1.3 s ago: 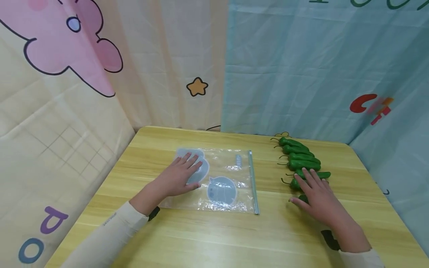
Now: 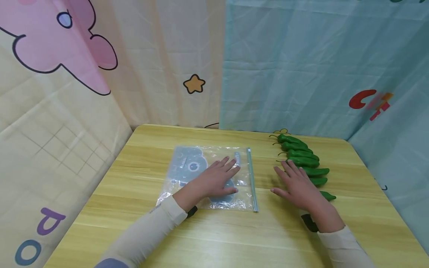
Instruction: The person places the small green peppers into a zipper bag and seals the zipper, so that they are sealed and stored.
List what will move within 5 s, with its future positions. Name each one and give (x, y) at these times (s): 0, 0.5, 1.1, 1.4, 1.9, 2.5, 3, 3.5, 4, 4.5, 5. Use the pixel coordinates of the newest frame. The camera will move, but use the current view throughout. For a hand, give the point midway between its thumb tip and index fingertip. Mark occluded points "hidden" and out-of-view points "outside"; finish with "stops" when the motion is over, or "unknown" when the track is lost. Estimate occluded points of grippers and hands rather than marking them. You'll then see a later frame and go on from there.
clear zipper bag with blue cartoon print: (208, 176) (208, 176) (208, 176) (209, 176) (206, 176) (202, 176) (201, 176) stops

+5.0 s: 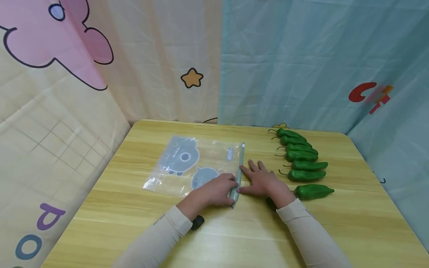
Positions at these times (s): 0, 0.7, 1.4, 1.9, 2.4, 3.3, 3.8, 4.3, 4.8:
left hand: (234, 195) (235, 190) (229, 174) (226, 170) (226, 170) (222, 168) (227, 171) stops

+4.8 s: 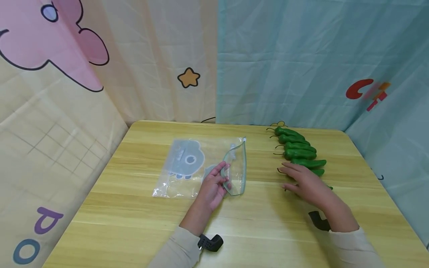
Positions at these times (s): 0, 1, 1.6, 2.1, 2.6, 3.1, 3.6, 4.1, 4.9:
small green pepper: (313, 189) (313, 189) (310, 192) (307, 191) (299, 189) (287, 186) (275, 184) (260, 184) (246, 185)
right hand: (281, 179) (308, 191) (306, 192) (303, 190) (295, 187) (284, 184) (272, 183) (257, 183) (243, 183)

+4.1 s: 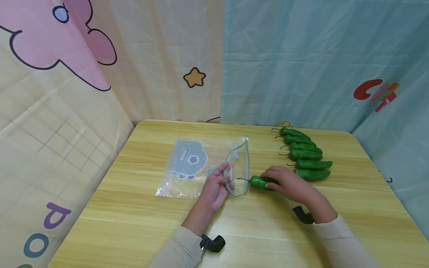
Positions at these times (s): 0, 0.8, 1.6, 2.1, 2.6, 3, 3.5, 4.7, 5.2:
clear zipper bag with blue cartoon print: (205, 167) (205, 167) (205, 168) (201, 167) (199, 167) (198, 165) (195, 166) stops
small green pepper: (266, 184) (252, 185) (243, 186) (238, 187) (238, 183) (234, 183) (230, 184) (228, 189) (228, 190)
left hand: (227, 173) (227, 172) (226, 172) (222, 168) (220, 168) stops
right hand: (262, 183) (248, 183) (238, 185) (232, 185) (240, 183) (236, 182) (229, 182) (227, 188) (238, 181)

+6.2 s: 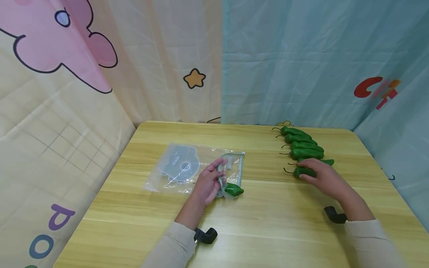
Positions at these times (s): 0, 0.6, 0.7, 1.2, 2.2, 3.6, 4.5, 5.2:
small green pepper: (309, 173) (309, 173) (309, 173) (310, 174) (309, 174) (296, 173) (279, 174) (267, 174)
right hand: (298, 171) (309, 172) (311, 172) (310, 174) (311, 175) (295, 175) (279, 175) (265, 176)

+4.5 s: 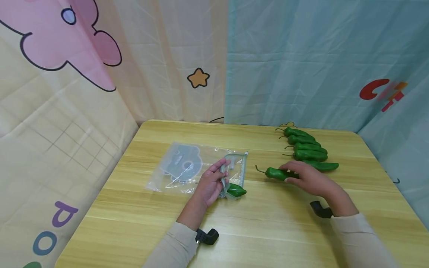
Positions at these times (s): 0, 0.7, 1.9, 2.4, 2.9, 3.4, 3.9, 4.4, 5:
small green pepper: (283, 175) (270, 175) (249, 176) (241, 177) (236, 178) (240, 180) (240, 180) (237, 180) (233, 179)
right hand: (282, 177) (268, 177) (246, 177) (239, 177) (235, 177) (249, 179) (248, 183) (244, 181) (237, 179)

